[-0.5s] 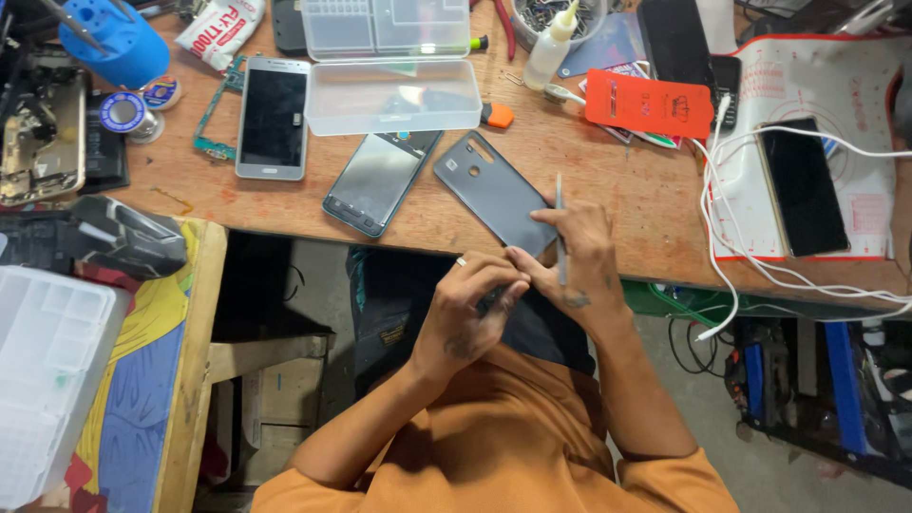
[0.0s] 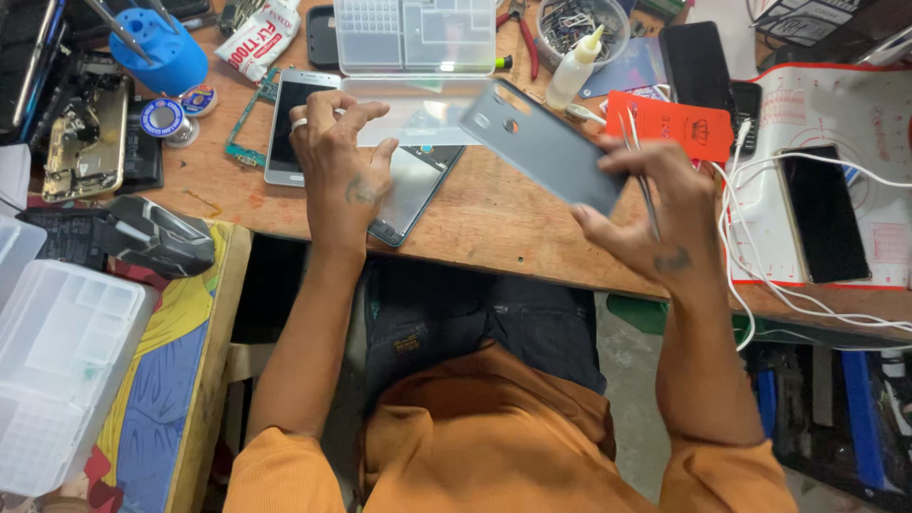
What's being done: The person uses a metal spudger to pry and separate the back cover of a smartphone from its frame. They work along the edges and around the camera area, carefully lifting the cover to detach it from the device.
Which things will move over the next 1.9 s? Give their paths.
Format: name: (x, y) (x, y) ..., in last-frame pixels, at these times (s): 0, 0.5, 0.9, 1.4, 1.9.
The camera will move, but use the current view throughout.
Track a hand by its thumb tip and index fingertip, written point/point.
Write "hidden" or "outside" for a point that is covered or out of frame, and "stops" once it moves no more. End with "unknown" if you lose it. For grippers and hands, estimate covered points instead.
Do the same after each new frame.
gray phone back cover: (544, 145) (424, 108) (430, 95) stops
smartphone with exposed internals: (413, 190) (413, 190) (413, 190) (429, 164) (479, 182)
metal tweezers: (643, 178) (515, 85) (506, 104) (562, 182) (598, 163)
left hand: (400, 149)/(386, 111) (387, 144)/(345, 83) (384, 136)/(346, 90) (447, 198)/(403, 138) (482, 224)/(450, 160)
right hand: (583, 211)/(610, 167) (476, 117)/(485, 94) (475, 129)/(478, 102) (552, 204)/(544, 175) (563, 232)/(588, 155)

